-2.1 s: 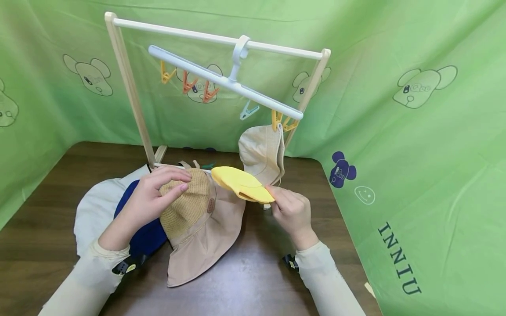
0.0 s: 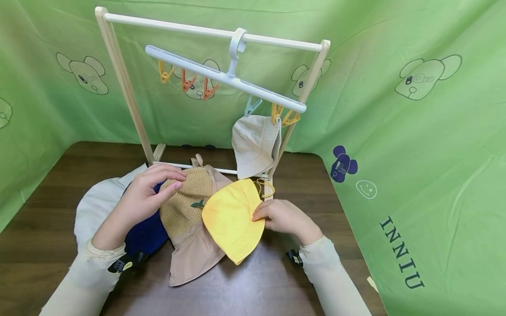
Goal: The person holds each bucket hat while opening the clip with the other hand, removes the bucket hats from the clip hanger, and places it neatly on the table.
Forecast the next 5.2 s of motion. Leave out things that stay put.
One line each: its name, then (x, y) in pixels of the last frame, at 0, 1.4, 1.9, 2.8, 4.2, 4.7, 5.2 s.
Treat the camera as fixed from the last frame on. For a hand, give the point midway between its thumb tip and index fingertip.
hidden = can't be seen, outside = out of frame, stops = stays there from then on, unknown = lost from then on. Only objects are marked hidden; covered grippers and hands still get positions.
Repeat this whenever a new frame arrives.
left hand: (197, 183) (196, 185) (197, 186) (203, 198) (255, 168) (272, 148) (281, 128)
right hand: (269, 222) (272, 212) (283, 193) (297, 178) stops

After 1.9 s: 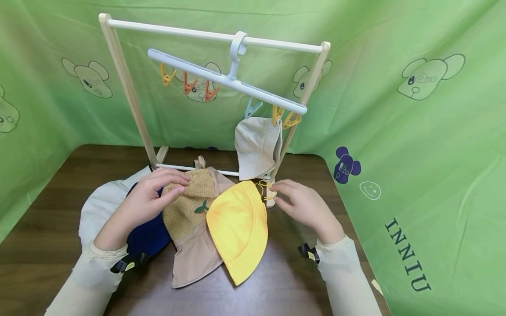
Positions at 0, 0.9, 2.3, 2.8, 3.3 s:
left hand: (199, 188) (204, 199) (255, 169) (273, 150) (281, 129)
right hand: (285, 194) (299, 179) stops

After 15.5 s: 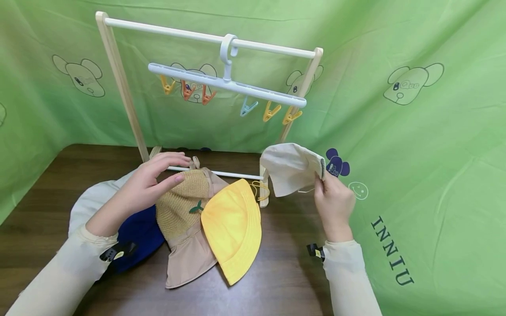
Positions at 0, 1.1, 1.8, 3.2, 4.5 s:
small off-white bucket hat: (293, 168) (296, 179) (290, 183) (266, 212) (259, 223)
left hand: (200, 171) (188, 186) (188, 186) (184, 187) (181, 188)
right hand: (332, 173) (335, 185) (325, 198) (300, 231) (288, 237)

